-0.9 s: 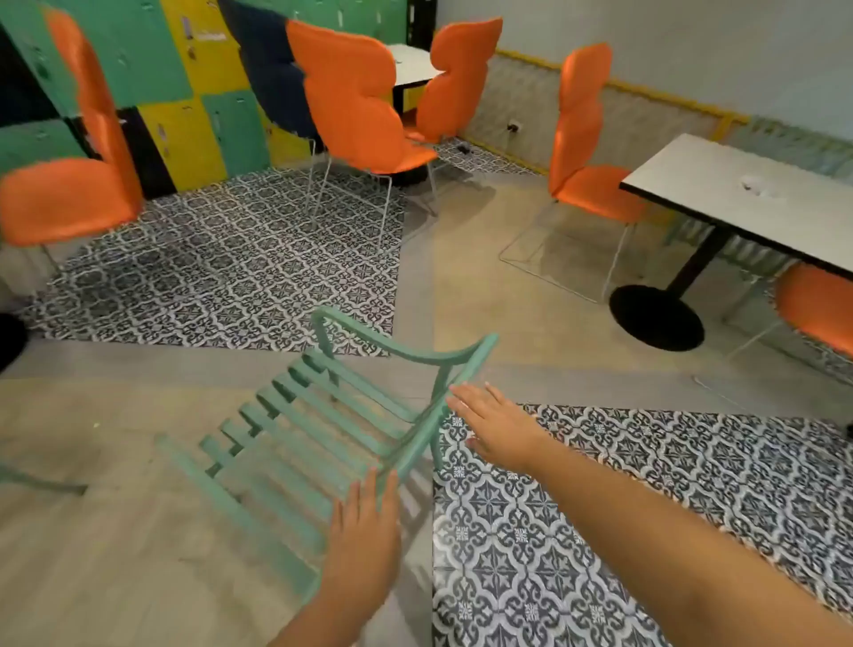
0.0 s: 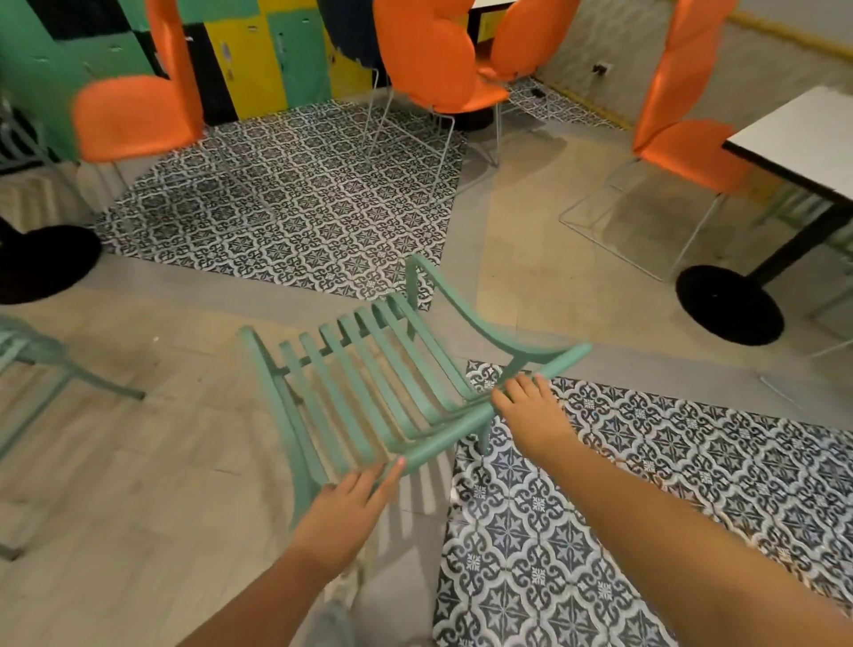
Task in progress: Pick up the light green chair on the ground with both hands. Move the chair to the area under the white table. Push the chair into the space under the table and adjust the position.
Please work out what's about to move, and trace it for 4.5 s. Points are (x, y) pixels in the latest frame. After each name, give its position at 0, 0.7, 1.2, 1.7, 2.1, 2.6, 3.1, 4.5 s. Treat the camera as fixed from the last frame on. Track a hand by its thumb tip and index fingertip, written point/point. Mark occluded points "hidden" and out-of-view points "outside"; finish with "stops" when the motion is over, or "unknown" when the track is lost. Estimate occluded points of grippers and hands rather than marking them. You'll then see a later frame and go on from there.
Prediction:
light green slatted armchair: (386, 387) (511, 436) (577, 398) (683, 328) (745, 283) (817, 229) outside outside
left hand: (318, 564)/(385, 460) (371, 447)/(401, 432) (447, 367)/(466, 369) (561, 310)/(567, 311) (617, 291)/(652, 279) (705, 238)/(720, 238) (749, 220)/(780, 209) (795, 211)/(787, 204)
right hand: (520, 413)/(490, 386) (518, 607)/(531, 544) (568, 550)/(585, 484) (659, 456)/(673, 406) (745, 393)/(748, 360) (821, 329)/(817, 307) outside outside

